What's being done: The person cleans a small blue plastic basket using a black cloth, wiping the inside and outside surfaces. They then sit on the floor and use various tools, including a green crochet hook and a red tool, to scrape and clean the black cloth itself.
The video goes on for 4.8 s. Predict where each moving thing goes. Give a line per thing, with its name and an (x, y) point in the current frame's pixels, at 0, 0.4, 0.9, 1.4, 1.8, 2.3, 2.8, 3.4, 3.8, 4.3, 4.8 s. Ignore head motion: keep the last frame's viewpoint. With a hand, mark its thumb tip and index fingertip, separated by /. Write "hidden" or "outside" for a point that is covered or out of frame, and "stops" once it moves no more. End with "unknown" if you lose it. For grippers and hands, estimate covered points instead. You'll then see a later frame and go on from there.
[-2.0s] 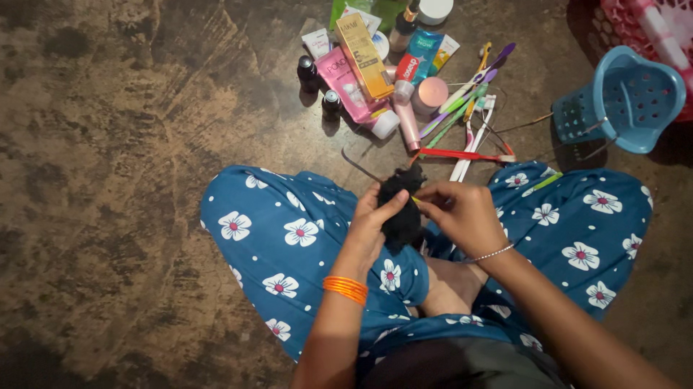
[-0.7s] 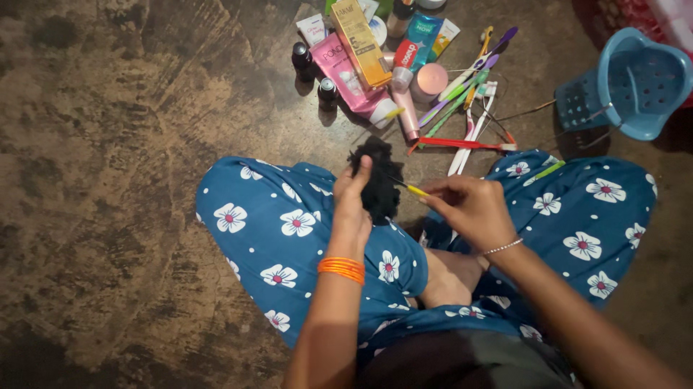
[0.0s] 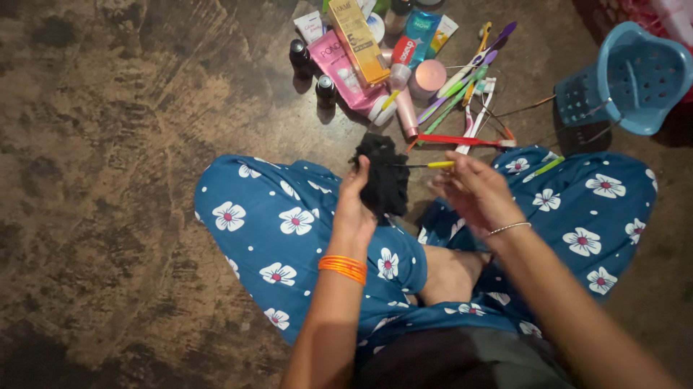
black cloth: (382, 176) (402, 190) (401, 190) (397, 187) (397, 184) (375, 174) (394, 181) (373, 168) (381, 178) (397, 189) (385, 178)
yellow-handled metal tongue cleaner: (398, 165) (414, 176) (428, 200) (427, 196) (434, 184) (406, 198) (410, 193) (403, 197) (393, 193) (412, 188) (418, 184)
left hand: (362, 156)/(380, 150) (394, 177)/(405, 166) (391, 176)/(401, 172) (391, 167)/(396, 166) (384, 162)/(396, 160) (356, 155)/(372, 148) (371, 164)/(392, 167) (347, 151)/(370, 146) (359, 162)/(377, 158) (382, 170)/(401, 169) (368, 162)/(384, 159)
right hand: (462, 159)/(443, 153) (485, 138)/(460, 158) (495, 120)/(483, 153) (449, 187)/(457, 171) (439, 183)/(443, 178) (414, 206)/(406, 193) (406, 194)/(406, 186) (408, 206)/(404, 197) (393, 200)/(398, 198) (417, 195)/(421, 188) (433, 191)/(442, 198)

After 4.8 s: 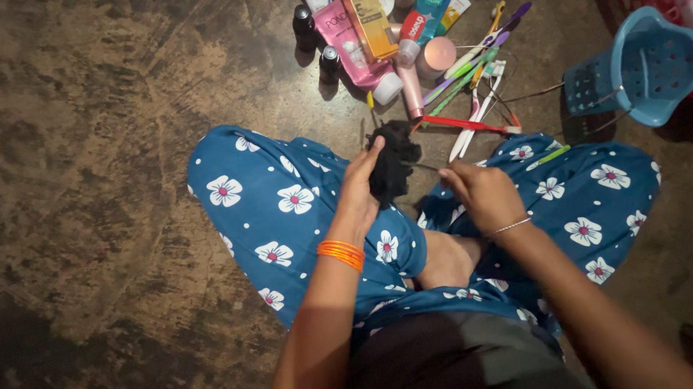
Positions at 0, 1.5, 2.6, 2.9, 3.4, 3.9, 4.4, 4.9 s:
black cloth: (393, 160) (438, 174) (417, 164) (416, 165) (398, 160) stops
yellow-handled metal tongue cleaner: (428, 168) (444, 130) (474, 138) (459, 139) (521, 119) (601, 122) stops
left hand: (377, 141)/(393, 140) (449, 175)/(439, 161) (404, 140)/(414, 139) (400, 139)/(421, 140) (375, 133)/(391, 131) stops
right hand: (443, 175)/(451, 183) (476, 100)/(468, 87) (542, 117)/(545, 114) (510, 132)/(511, 126) (577, 106)/(586, 104) (663, 111)/(671, 103) (641, 110)/(653, 97) (542, 115)/(542, 99)

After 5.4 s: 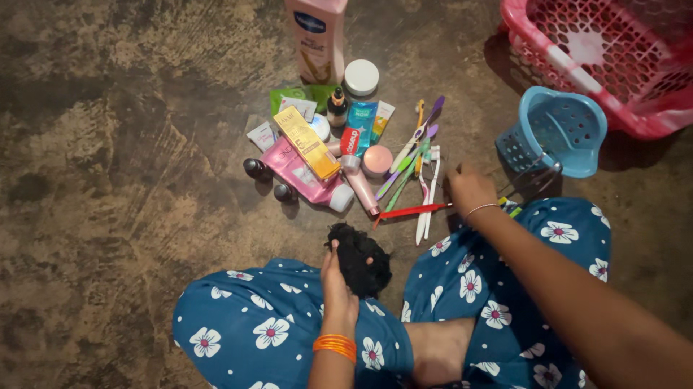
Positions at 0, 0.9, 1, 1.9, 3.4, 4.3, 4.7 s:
black cloth: (361, 259) (354, 261) (353, 260) (357, 265) (339, 263) (349, 260) (335, 260)
orange-handled metal tongue cleaner: (460, 173) (423, 169) (421, 177) (365, 284) (360, 286) (366, 280) (364, 288)
left hand: (333, 242)/(346, 237) (325, 246)/(340, 236) (323, 246)/(339, 236) (344, 252)/(354, 240) (315, 246)/(332, 245) (332, 247)/(341, 244) (317, 242)/(332, 241)
right hand: (452, 184)/(451, 178) (426, 183)/(419, 171) (430, 186)/(426, 175) (400, 290)/(381, 285) (379, 293)/(376, 292) (383, 286)/(381, 286) (382, 297)/(383, 301)

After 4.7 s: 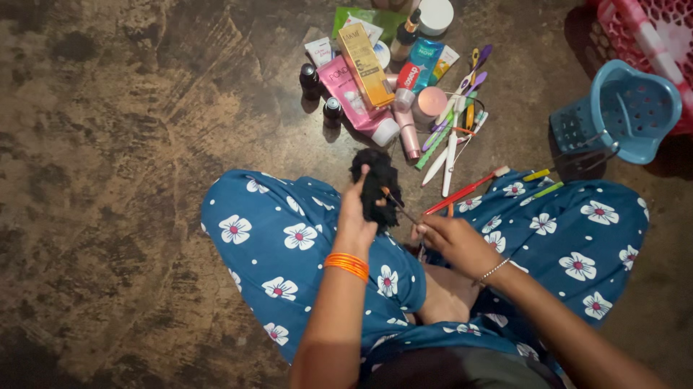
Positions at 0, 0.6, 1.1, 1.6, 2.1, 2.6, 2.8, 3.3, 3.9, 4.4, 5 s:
black cloth: (377, 188) (398, 197) (396, 198) (380, 187) (399, 195) (390, 191) (396, 196) (410, 211) (408, 207) (415, 207) (416, 211)
orange-handled metal tongue cleaner: (409, 216) (413, 205) (410, 202) (406, 202) (414, 205) (415, 194) (413, 203) (415, 183) (395, 157) (422, 183) (429, 181)
left hand: (364, 165)/(378, 169) (390, 177)/(397, 178) (390, 177)/(399, 178) (376, 170)/(382, 166) (394, 176)/(401, 174) (387, 174)/(390, 168) (399, 181)/(400, 175) (417, 198)/(419, 192) (414, 196)/(413, 185) (428, 209)/(423, 193) (432, 211)/(422, 195)
right hand: (420, 231)/(417, 237) (421, 217)/(419, 223) (413, 214)/(412, 217) (417, 220)/(422, 216) (421, 211)/(426, 213) (426, 201)/(427, 208) (410, 206)/(414, 218) (421, 168)/(417, 180) (455, 139)/(435, 146) (422, 180)/(422, 178) (434, 170)/(428, 170)

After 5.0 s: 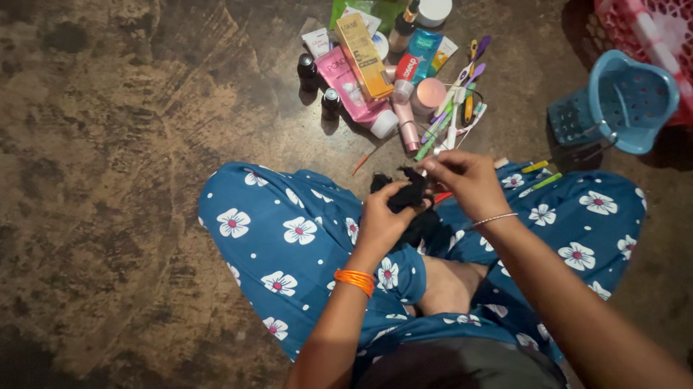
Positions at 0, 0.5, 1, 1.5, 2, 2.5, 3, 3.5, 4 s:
black cloth: (412, 205) (397, 196) (392, 192) (390, 190) (370, 187) (382, 187) (401, 203) (397, 189) (357, 172)
orange-handled metal tongue cleaner: (424, 175) (530, 139) (607, 143) (574, 141) stops
red-handled metal tongue cleaner: (432, 138) (432, 138) (432, 138) (432, 138) (432, 138) (416, 149) (383, 148) (371, 152) (367, 173)
left hand: (428, 206)/(417, 190) (409, 189)/(401, 180) (401, 178)/(394, 168) (396, 174)/(390, 167) (349, 178)/(340, 161) (372, 175)/(378, 167) (379, 173)/(397, 179) (395, 184)/(398, 174) (354, 159)/(359, 152)
right hand: (428, 164)/(423, 164) (546, 127)/(537, 127) (609, 142)/(598, 140) (632, 141)/(630, 137) (454, 155)/(463, 144) (448, 169)/(443, 176) (416, 201)/(415, 194) (414, 197)/(414, 187) (398, 200)/(401, 192)

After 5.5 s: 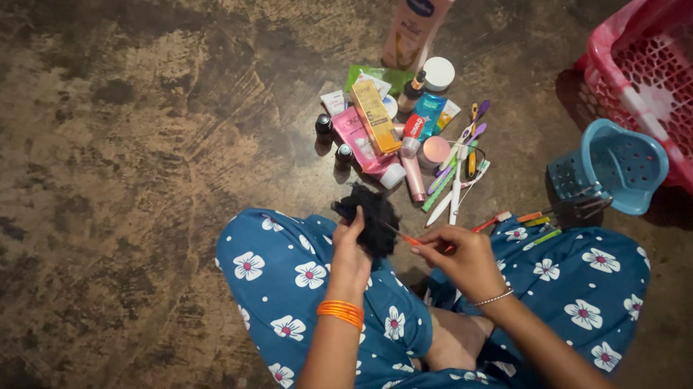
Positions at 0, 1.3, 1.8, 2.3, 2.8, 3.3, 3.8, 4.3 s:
black cloth: (370, 218) (386, 230) (391, 232) (387, 233) (379, 227) (386, 231) (403, 236) (404, 240)
red-handled metal tongue cleaner: (381, 223) (374, 219) (388, 226) (374, 222) (368, 217) (369, 216) (381, 211) (380, 211)
left hand: (365, 210)/(371, 202) (383, 223)/(385, 212) (391, 221)/(395, 215) (381, 225)/(386, 215) (376, 222)/(379, 210) (386, 227)/(384, 214) (398, 228)/(397, 217) (401, 232)/(401, 220)
right hand: (419, 249)/(425, 243) (557, 240)/(536, 126) (526, 278)/(523, 170) (418, 313)/(417, 190) (393, 265)/(400, 214) (413, 239)/(415, 237) (425, 245)/(426, 241) (426, 247)/(428, 246)

